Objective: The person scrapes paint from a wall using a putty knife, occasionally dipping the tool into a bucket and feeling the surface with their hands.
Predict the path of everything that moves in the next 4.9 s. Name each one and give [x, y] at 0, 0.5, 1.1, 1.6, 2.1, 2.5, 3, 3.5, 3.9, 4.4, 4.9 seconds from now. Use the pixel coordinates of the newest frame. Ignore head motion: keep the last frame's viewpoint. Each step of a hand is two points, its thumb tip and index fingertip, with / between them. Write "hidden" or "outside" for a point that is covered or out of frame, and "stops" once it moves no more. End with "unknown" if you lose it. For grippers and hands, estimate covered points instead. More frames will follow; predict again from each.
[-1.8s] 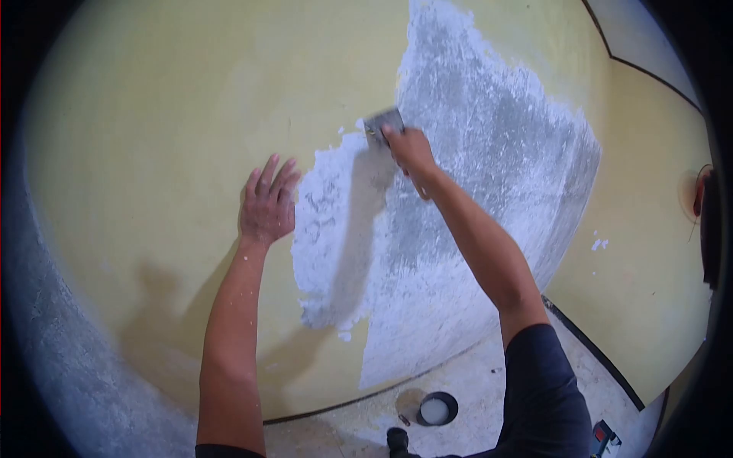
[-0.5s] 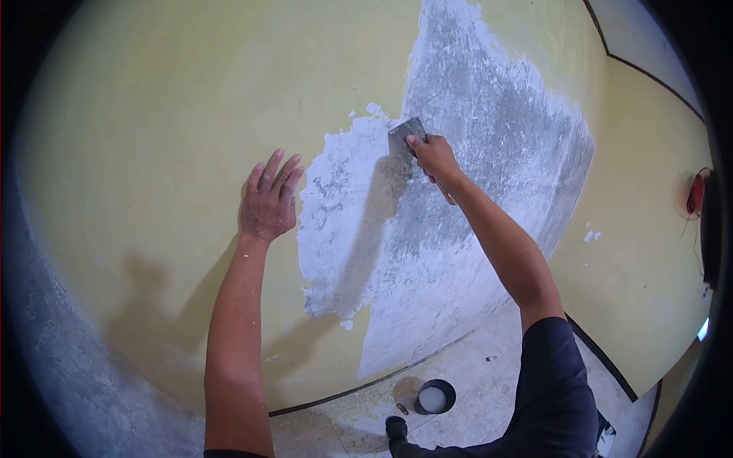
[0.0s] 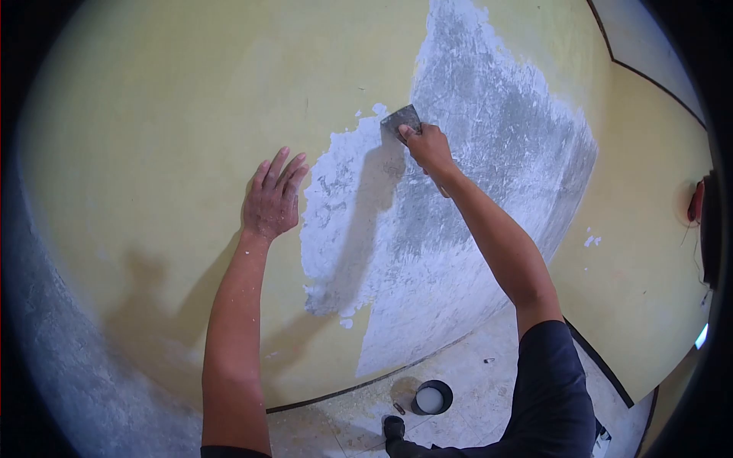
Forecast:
metal putty knife with wooden handle: [407, 129] [391, 113] [387, 118] [380, 121] [388, 137] [383, 128] [379, 140] [379, 142] [374, 130] [381, 138] [365, 184]
left hand: [292, 190]/[304, 167] [270, 199]/[275, 169] [262, 206]/[267, 175] [260, 203]/[264, 172] [297, 165]/[307, 128] [292, 169]/[306, 135] [288, 165]/[305, 137] [284, 165]/[303, 140] [283, 167]/[301, 143] stops
right hand: [402, 130]/[411, 141] [392, 117]/[403, 126] [386, 122]/[399, 130] [378, 125]/[391, 136] [382, 135]/[395, 145] [380, 130]/[396, 138] [371, 138]/[386, 147] [371, 139]/[385, 148] [370, 131]/[384, 142] [375, 136]/[390, 146] [355, 190]/[378, 163]

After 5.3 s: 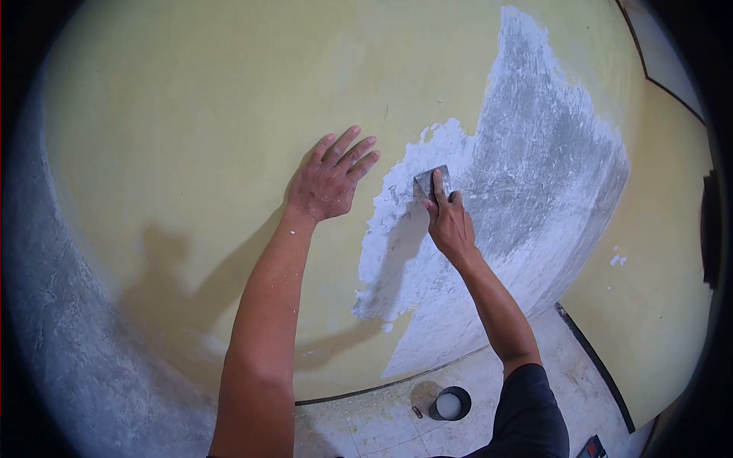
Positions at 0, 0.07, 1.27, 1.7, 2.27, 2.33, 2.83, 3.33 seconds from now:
metal putty knife with wooden handle: [436, 192] [436, 191] [437, 157] [434, 138] [455, 153] [455, 154] [454, 151] [446, 120]
right hand: [427, 199]/[437, 169] [427, 197]/[436, 168] [432, 165]/[435, 138] [427, 144]/[432, 117] [451, 155]/[456, 135] [450, 162]/[455, 142] [450, 161]/[453, 138] [441, 124]/[449, 105]

